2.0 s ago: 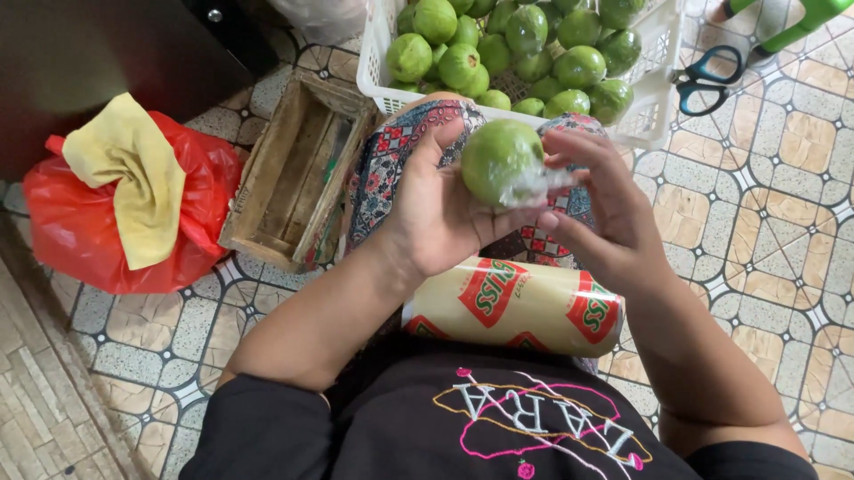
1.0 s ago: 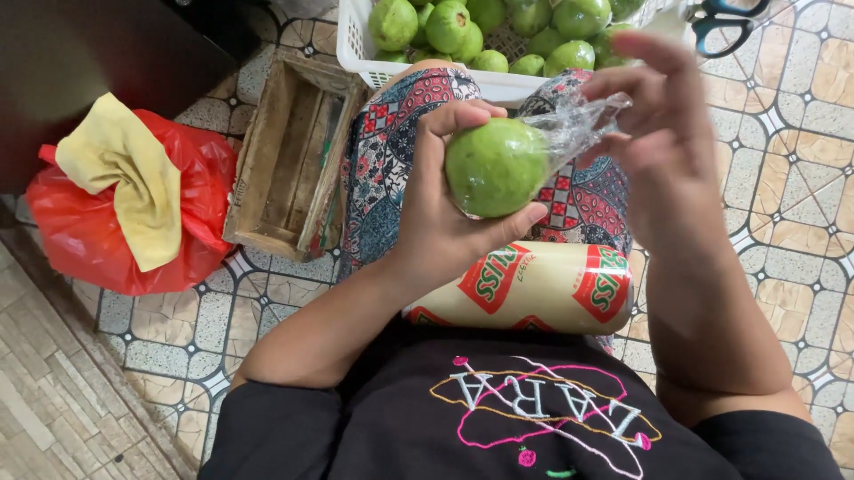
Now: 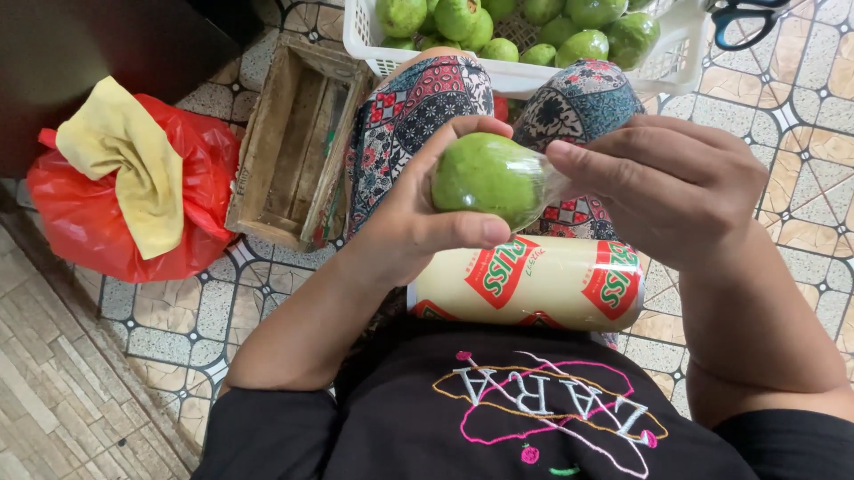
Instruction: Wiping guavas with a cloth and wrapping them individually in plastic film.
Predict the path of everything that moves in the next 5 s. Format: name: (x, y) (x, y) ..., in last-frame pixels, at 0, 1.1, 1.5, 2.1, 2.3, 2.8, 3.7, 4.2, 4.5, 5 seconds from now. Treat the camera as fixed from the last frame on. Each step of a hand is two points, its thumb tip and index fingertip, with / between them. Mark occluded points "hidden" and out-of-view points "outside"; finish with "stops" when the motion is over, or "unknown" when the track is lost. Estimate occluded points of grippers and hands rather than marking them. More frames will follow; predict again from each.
green guava in clear plastic film: (487, 181) (519, 153) (541, 208) (539, 206) (547, 197) (538, 185) (518, 195) (514, 200) (515, 205) (511, 210)
left hand: (496, 237)/(504, 133) (456, 105)/(550, 181) (463, 139)/(536, 115) (498, 155)/(513, 117) (502, 166)/(578, 214) (488, 135)/(574, 182) (541, 248)/(520, 154) (537, 252)/(515, 162) (537, 266)/(521, 163) (503, 260)/(521, 160)
right hand: (567, 164)/(556, 148) (575, 187)/(582, 200) (619, 182)/(622, 203) (608, 174)/(600, 183) (607, 162)/(609, 166) (600, 147)/(599, 166) (586, 188)/(598, 167) (582, 202)/(584, 188) (582, 197)/(587, 193) (575, 208)/(569, 201)

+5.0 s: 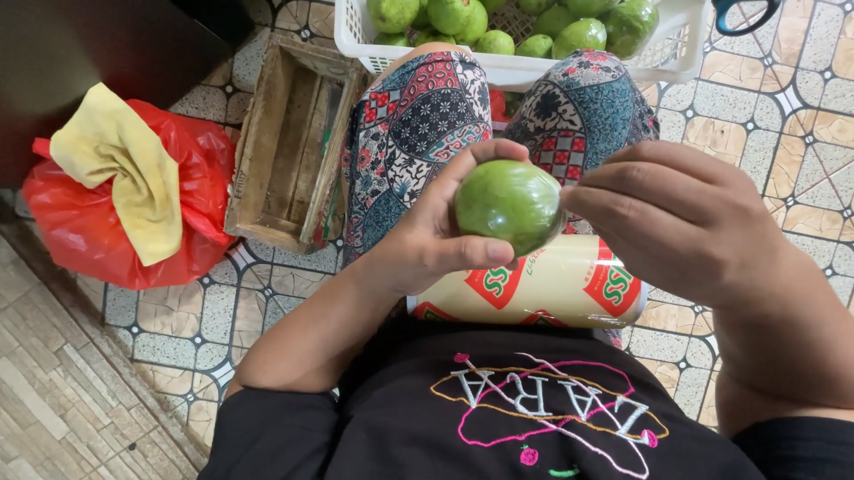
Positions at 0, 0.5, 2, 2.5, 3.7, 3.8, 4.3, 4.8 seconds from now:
green guava in clear plastic film: (508, 208) (515, 224) (517, 234) (543, 231) (556, 212) (557, 213) (568, 220) (571, 219)
left hand: (501, 260)/(518, 155) (513, 292)/(531, 179) (482, 246)/(513, 130) (511, 239)/(535, 139) (516, 195)/(566, 190) (533, 198)/(562, 183) (564, 208)/(561, 189) (567, 208)/(562, 190)
right hand: (575, 205)/(569, 198) (584, 237)/(588, 201) (563, 273)/(511, 192) (566, 291)/(584, 179) (677, 172)/(665, 144) (735, 147)/(711, 170) (621, 208)/(615, 214) (626, 217)/(624, 220)

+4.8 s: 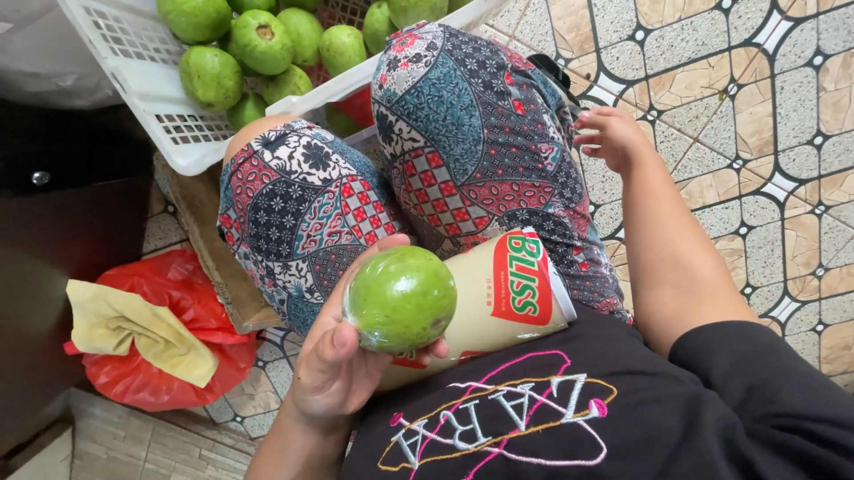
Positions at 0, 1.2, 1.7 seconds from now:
green guava in clear plastic film: (400, 299) (325, 330) (322, 315)
left hand: (353, 336)/(404, 239) (306, 384)/(321, 263) (316, 363)/(313, 251)
right hand: (582, 116)/(581, 120) (442, 362)/(456, 356) (372, 350)/(377, 349)

